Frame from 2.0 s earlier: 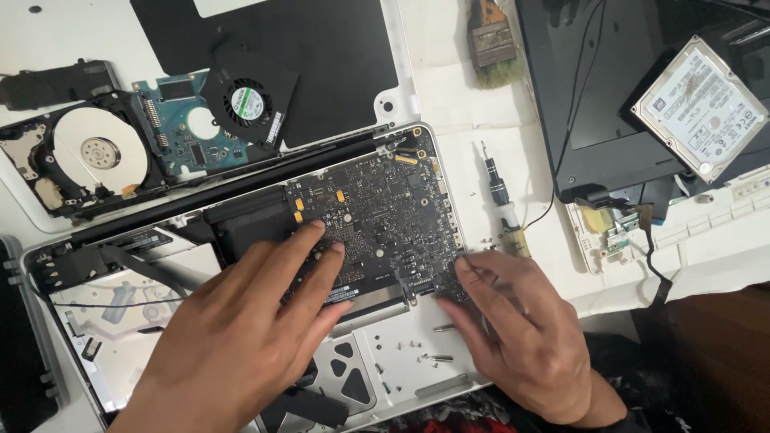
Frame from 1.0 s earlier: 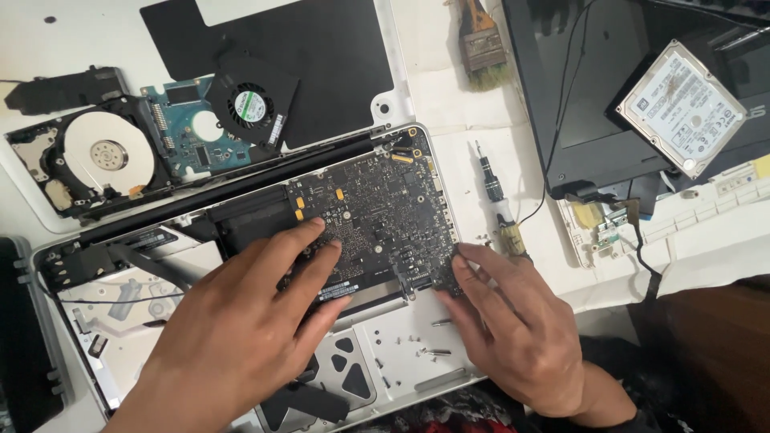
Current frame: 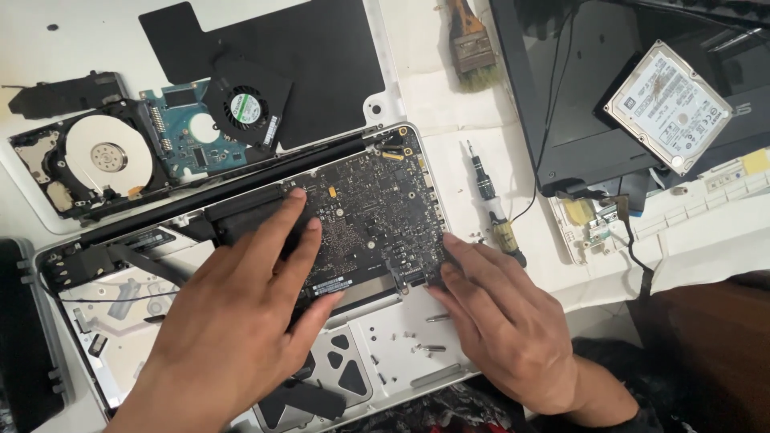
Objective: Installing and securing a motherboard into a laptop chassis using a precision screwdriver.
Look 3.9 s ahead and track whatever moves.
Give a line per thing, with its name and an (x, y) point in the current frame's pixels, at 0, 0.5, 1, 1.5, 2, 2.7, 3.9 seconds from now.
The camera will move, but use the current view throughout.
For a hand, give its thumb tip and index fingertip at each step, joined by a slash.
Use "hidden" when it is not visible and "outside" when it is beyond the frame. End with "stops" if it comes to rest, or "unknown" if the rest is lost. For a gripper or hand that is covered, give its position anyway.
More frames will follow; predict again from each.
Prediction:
black laptop motherboard: (357, 230) (359, 230) (361, 229) (361, 229) (378, 230) (381, 225) (387, 226)
left hand: (335, 301)/(316, 225) (345, 302)/(318, 225) (344, 295)/(327, 216) (387, 314)/(359, 211) (423, 304)/(426, 208) (454, 300)/(432, 205) (470, 292)/(431, 232)
right hand: (425, 293)/(446, 270) (426, 291)/(444, 270) (425, 288)/(446, 272) (445, 292)/(448, 269) (465, 334)/(476, 308) (477, 380)/(462, 346) (488, 342)/(474, 342)

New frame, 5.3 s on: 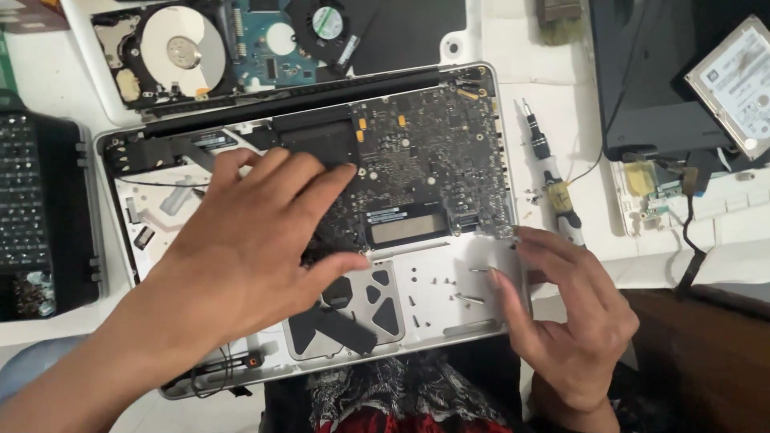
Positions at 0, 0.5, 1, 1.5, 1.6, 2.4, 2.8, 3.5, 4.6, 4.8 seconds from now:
black laptop motherboard: (415, 178) (417, 173) (421, 175) (425, 173) (425, 171) (424, 173) (422, 170) (418, 174) (432, 175) (441, 170)
left hand: (370, 263)/(349, 165) (350, 273)/(349, 171) (354, 289)/(345, 187) (354, 281)/(347, 187) (355, 276)/(347, 188) (351, 275)/(350, 188) (353, 272)/(348, 185) (381, 268)/(338, 196) (499, 255)/(498, 206) (505, 254)/(534, 202)
right hand: (492, 270)/(520, 253) (492, 249)/(508, 228) (488, 241)/(503, 217) (493, 236)/(507, 215) (491, 234)/(506, 215) (488, 243)/(492, 195) (487, 245)/(500, 209) (499, 246)/(502, 216) (528, 270)/(541, 266) (525, 284)/(538, 280)

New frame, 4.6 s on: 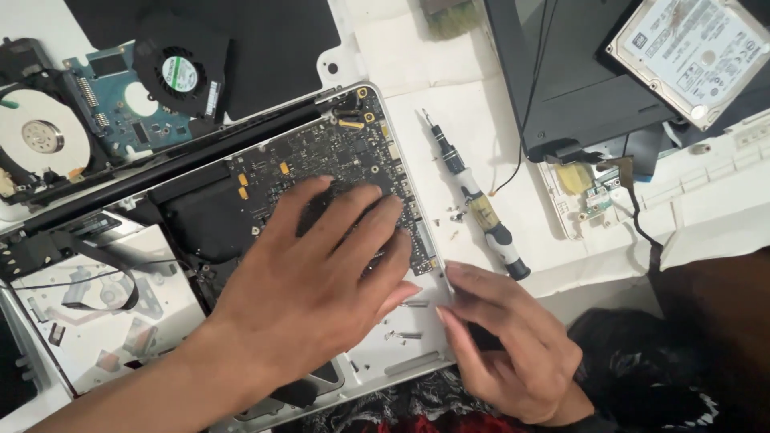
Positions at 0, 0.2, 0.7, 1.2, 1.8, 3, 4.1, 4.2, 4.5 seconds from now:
black laptop motherboard: (322, 216) (328, 212) (358, 191) (331, 208) (331, 207) (322, 212) (309, 219) stops
left hand: (416, 288)/(400, 239) (424, 284)/(436, 230) (434, 257)/(436, 225) (407, 290)/(402, 242) (398, 286)/(388, 245) (373, 289)/(297, 208) (277, 297)/(233, 223) (279, 299)/(233, 220) (276, 349)/(243, 220)
right hand: (439, 309)/(454, 301) (443, 320)/(460, 310) (432, 354)/(453, 320) (443, 334)/(442, 302) (412, 314)/(418, 322) (427, 357)/(441, 344) (428, 331)/(450, 336) (428, 331)/(450, 333) (426, 331)/(454, 340)

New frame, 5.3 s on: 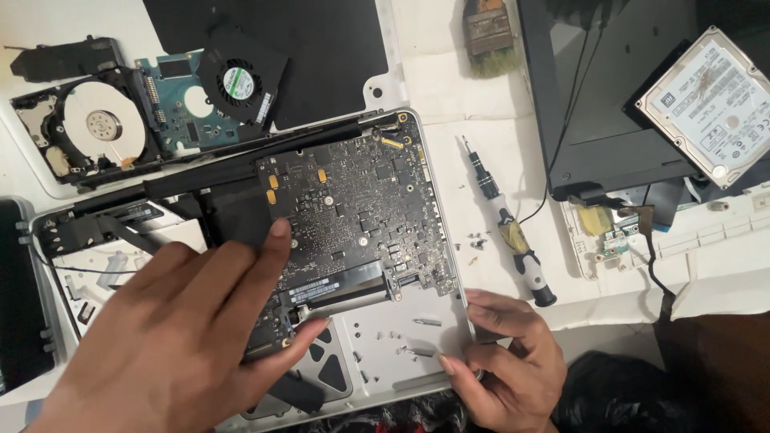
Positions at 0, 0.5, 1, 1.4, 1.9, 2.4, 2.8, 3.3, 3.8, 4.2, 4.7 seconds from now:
black laptop motherboard: (346, 229) (348, 230) (341, 233) (357, 189) (348, 165) (306, 173) (298, 174) (315, 181) (319, 204) (339, 221) (351, 228)
left hand: (325, 336)/(284, 232) (329, 344)/(297, 218) (306, 322)/(284, 220) (313, 264)/(299, 246) (283, 185)/(267, 183) (266, 189)/(238, 206) (248, 196)/(233, 195) (262, 200)/(262, 181) (292, 287)/(288, 172) (302, 317)/(299, 212) (326, 350)/(296, 246)
right hand: (444, 354)/(468, 363) (452, 340)/(471, 351) (446, 330)/(466, 347) (446, 325)/(468, 341) (446, 328)/(466, 340) (449, 319)/(463, 336) (448, 320)/(466, 335) (448, 320)/(466, 335) (450, 321)/(466, 337) (452, 324)/(470, 338) (451, 336)/(469, 345)

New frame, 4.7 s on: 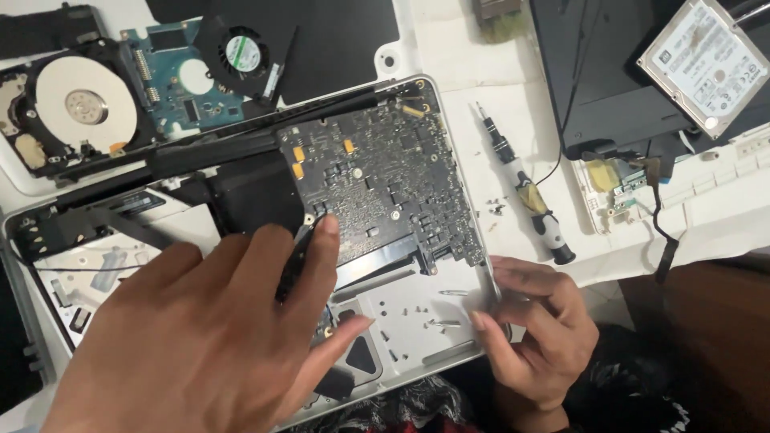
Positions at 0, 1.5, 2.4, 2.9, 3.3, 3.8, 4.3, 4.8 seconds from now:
black laptop motherboard: (375, 204) (380, 212) (372, 216) (349, 225) (337, 223) (339, 220) (338, 219) (345, 216)
left hand: (359, 333)/(321, 227) (353, 324)/(337, 244) (351, 295)/(331, 242) (340, 312)/(315, 243) (344, 329)/(311, 239) (321, 292)/(308, 245) (326, 288)/(303, 247) (332, 294)/(318, 234)
right hand: (476, 308)/(493, 316) (475, 315)/(496, 325) (470, 318)/(496, 323) (465, 343)/(504, 337) (472, 334)/(483, 296) (490, 315)/(492, 302) (477, 325)/(483, 334) (488, 307)/(488, 304)

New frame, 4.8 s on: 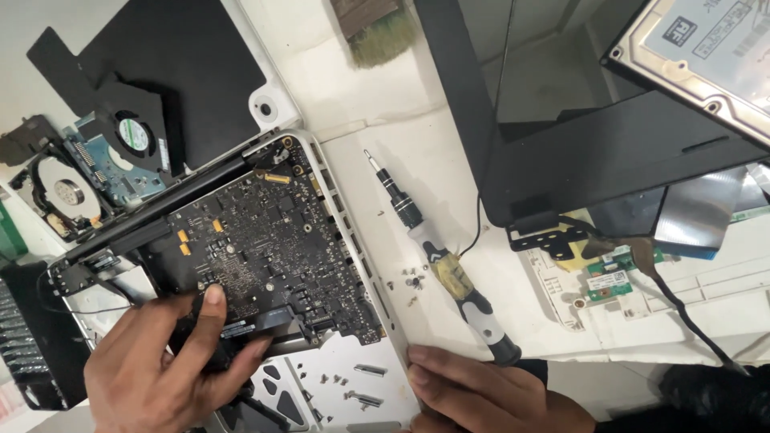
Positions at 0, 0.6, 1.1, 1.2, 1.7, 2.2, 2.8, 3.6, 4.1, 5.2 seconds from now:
black laptop motherboard: (259, 267) (259, 271) (253, 273) (253, 274) (215, 304) (258, 270) (240, 276) (186, 302) (187, 303) (278, 249)
left hand: (265, 337)/(221, 291) (273, 319)/(222, 298) (268, 319)/(221, 293) (268, 320)/(221, 298) (149, 344)/(157, 321) (157, 294)/(185, 244) (153, 309)/(167, 296) (140, 369)/(152, 351) (132, 389)/(146, 360) (115, 402)/(118, 408)
right hand: (427, 375)/(417, 375) outside/(412, 427) outside/(399, 428) (380, 432)/(401, 427) outside/(388, 424) outside (187, 380)/(166, 368) (156, 397)/(117, 344) (167, 388)/(125, 340) (362, 270)/(376, 252)

